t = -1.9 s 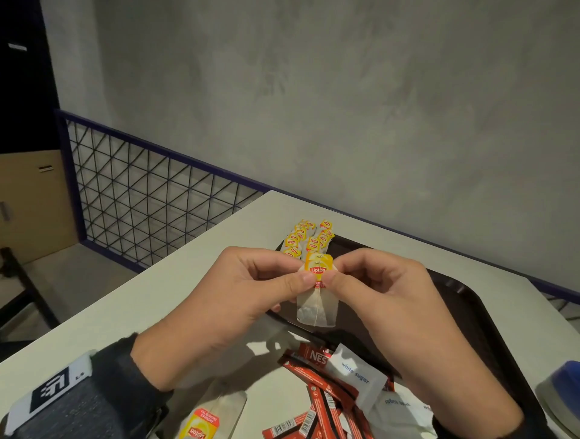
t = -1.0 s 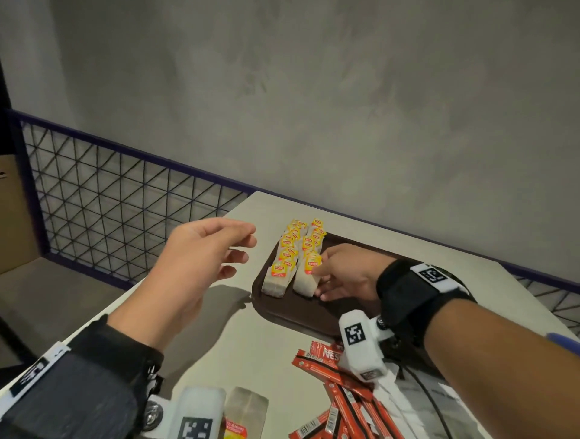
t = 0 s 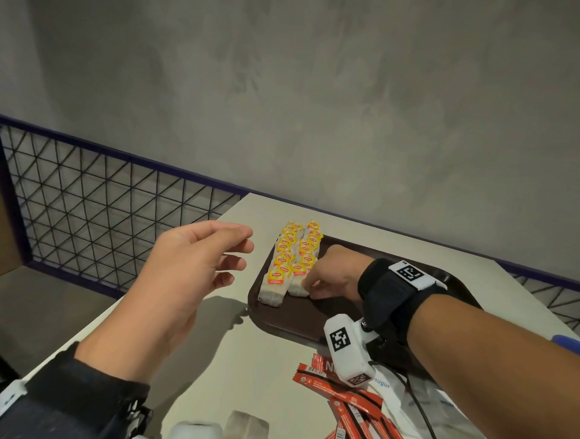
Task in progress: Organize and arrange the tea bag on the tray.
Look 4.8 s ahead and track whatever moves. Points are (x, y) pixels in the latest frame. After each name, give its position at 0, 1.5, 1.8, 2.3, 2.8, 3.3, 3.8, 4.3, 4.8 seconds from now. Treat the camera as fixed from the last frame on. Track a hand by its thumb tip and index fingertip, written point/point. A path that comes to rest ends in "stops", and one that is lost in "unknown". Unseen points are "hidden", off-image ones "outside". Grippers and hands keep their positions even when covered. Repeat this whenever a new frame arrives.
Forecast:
Lipton tea bag: (246, 427) (246, 427) (246, 427) (246, 427) (246, 427) (246, 427) outside outside (268, 398)
left hand: (245, 233)/(253, 238) (244, 226)/(249, 233) (246, 229)/(255, 229) (245, 229)/(255, 229) (247, 229)/(255, 234) (219, 215)/(221, 217) (216, 217)/(220, 217) (227, 220)/(231, 220) (243, 225)/(245, 228)
right hand: (308, 290)/(305, 284) (321, 220)/(329, 247) (317, 220)/(318, 255) (319, 210)/(323, 231) (315, 202)/(316, 225) outside/(241, 400) outside outside (279, 404)/(263, 376)

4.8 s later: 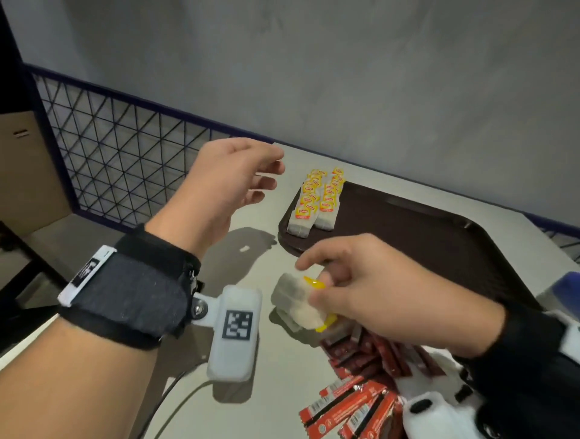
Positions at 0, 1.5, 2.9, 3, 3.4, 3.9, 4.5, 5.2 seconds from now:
Lipton tea bag: (299, 297) (402, 202) (392, 218) (393, 217) (400, 236) (398, 218) (401, 228) (388, 219)
Lipton tea bag: (297, 317) (353, 191) (353, 215) (355, 213) (369, 199) (355, 226) (370, 231) (360, 210)
left hand: (279, 152)/(280, 156) (352, 172)/(364, 186) (378, 194)/(375, 205) (380, 192)/(380, 205) (384, 199)/(383, 209) (384, 221)/(378, 185) (388, 222)/(384, 215) (372, 193)/(368, 201)
right hand: (310, 294)/(297, 274) (422, 187)/(417, 181) (398, 195)/(399, 195) (403, 196)/(403, 199) (411, 221)/(414, 217) (406, 206)/(396, 181) (398, 210)/(396, 209) (393, 201)/(393, 202)

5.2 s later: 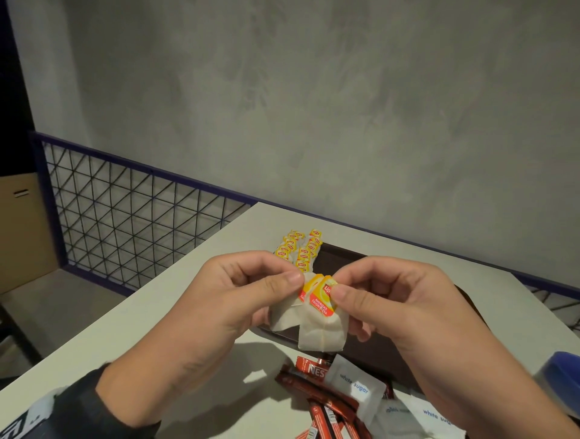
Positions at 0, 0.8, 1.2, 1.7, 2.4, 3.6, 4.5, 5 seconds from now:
Lipton tea bag: (323, 314) (325, 303) (311, 312) (311, 305) (312, 308) (325, 284) (306, 300) (293, 294)
Lipton tea bag: (290, 306) (295, 298) (292, 278) (299, 305) (307, 307) (321, 285) (304, 301) (292, 293)
left hand: (299, 290)/(303, 293) (302, 291)/(307, 285) (294, 276)/(295, 271) (314, 288)/(313, 283) (310, 294)/(318, 279) (309, 313)/(317, 268) (224, 237)/(231, 226) (228, 239)/(231, 232)
right hand: (326, 295)/(326, 297) (331, 283)/(327, 279) (320, 303)/(322, 295) (321, 283)/(323, 276) (321, 283)/(318, 268) (341, 279)/(343, 259) (305, 290)/(307, 275) (301, 288)/(299, 275)

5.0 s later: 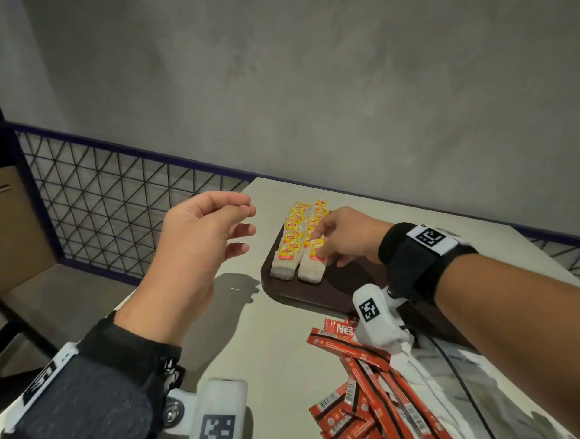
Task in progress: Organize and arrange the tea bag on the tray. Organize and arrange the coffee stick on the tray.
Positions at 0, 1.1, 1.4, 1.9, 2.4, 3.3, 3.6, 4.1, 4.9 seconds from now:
red Nescafe coffee stick: (348, 349) (348, 349) (360, 357) (357, 317) (396, 279) (461, 280) (442, 289) (468, 334) (385, 259)
red Nescafe coffee stick: (414, 406) (414, 406) (414, 406) (409, 411) (459, 350) (480, 298) (524, 308) (487, 327) (383, 243)
left hand: (247, 210)/(250, 202) (332, 257)/(331, 253) (372, 359)/(371, 336) (371, 330)/(360, 322) (385, 283)/(413, 290) (448, 303)/(445, 281) (422, 284)/(433, 278) (452, 323)/(452, 304) (346, 262)/(346, 260)
right hand: (318, 256)/(314, 243) (383, 342)/(383, 326) (402, 378)/(390, 357) (430, 435)/(419, 411) (467, 351)/(454, 345) (480, 304)/(469, 291) (512, 291)/(508, 286) (474, 314)/(471, 310) (389, 263)/(389, 260)

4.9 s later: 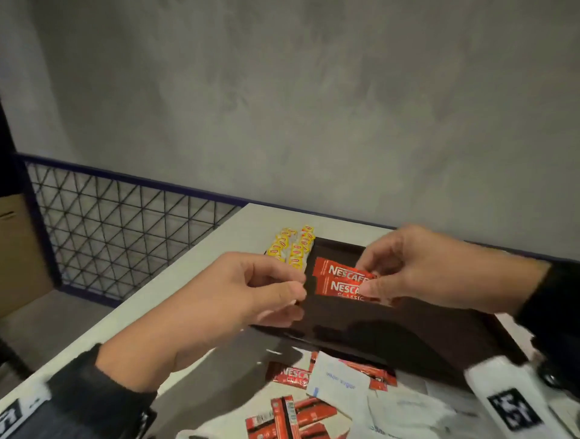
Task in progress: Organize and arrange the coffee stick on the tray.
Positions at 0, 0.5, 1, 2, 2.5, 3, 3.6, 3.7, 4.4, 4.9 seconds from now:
red Nescafe coffee stick: (349, 289) (341, 255) (331, 251) stops
red Nescafe coffee stick: (346, 272) (341, 247) (332, 245) (329, 251) stops
red Nescafe coffee stick: (285, 419) (285, 419) (285, 419) (285, 419) (285, 419) (285, 419) (285, 419) outside (296, 355) (304, 344)
red Nescafe coffee stick: (292, 376) (292, 376) (292, 376) (292, 376) (292, 376) (292, 376) (292, 375) (286, 382) (318, 298) (311, 322)
left hand: (303, 293)/(307, 290) (284, 309)/(287, 295) (271, 293)/(282, 284) (274, 301)/(283, 292) (279, 309)/(283, 292) (282, 304)/(277, 282) (279, 418)/(281, 403) outside/(298, 410) (286, 344)/(281, 368) (291, 312)/(301, 340)
right hand: (356, 293)/(356, 290) (348, 254)/(349, 252) (343, 253)/(344, 233) (342, 257)/(338, 251) (342, 258)/(337, 251) (343, 254)/(339, 249) (288, 395)/(301, 380) (290, 393)/(300, 382) (324, 304)/(319, 305) (317, 322)/(307, 325)

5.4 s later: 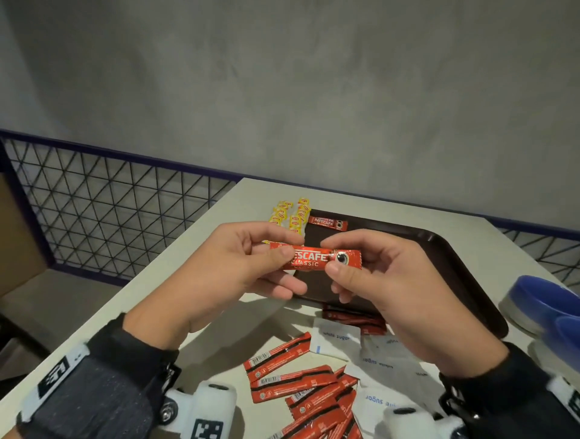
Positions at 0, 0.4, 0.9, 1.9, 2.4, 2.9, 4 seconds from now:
red Nescafe coffee stick: (314, 259) (316, 260) (315, 273) (328, 236) (328, 235) (325, 231) (316, 231)
red Nescafe coffee stick: (316, 254) (317, 253) (316, 260) (325, 229) (324, 229) (322, 226) (315, 228)
left hand: (294, 254)/(303, 246) (294, 254)/(300, 243) (299, 272)/(303, 253) (269, 243)/(270, 226) (279, 242)/(273, 225) (272, 240)/(274, 226) (276, 234)/(273, 229)
right hand: (330, 269)/(322, 249) (335, 262)/(325, 250) (326, 276)/(319, 254) (332, 237)/(334, 234) (327, 230)/(329, 224) (324, 226)/(330, 223) (326, 235)/(318, 230)

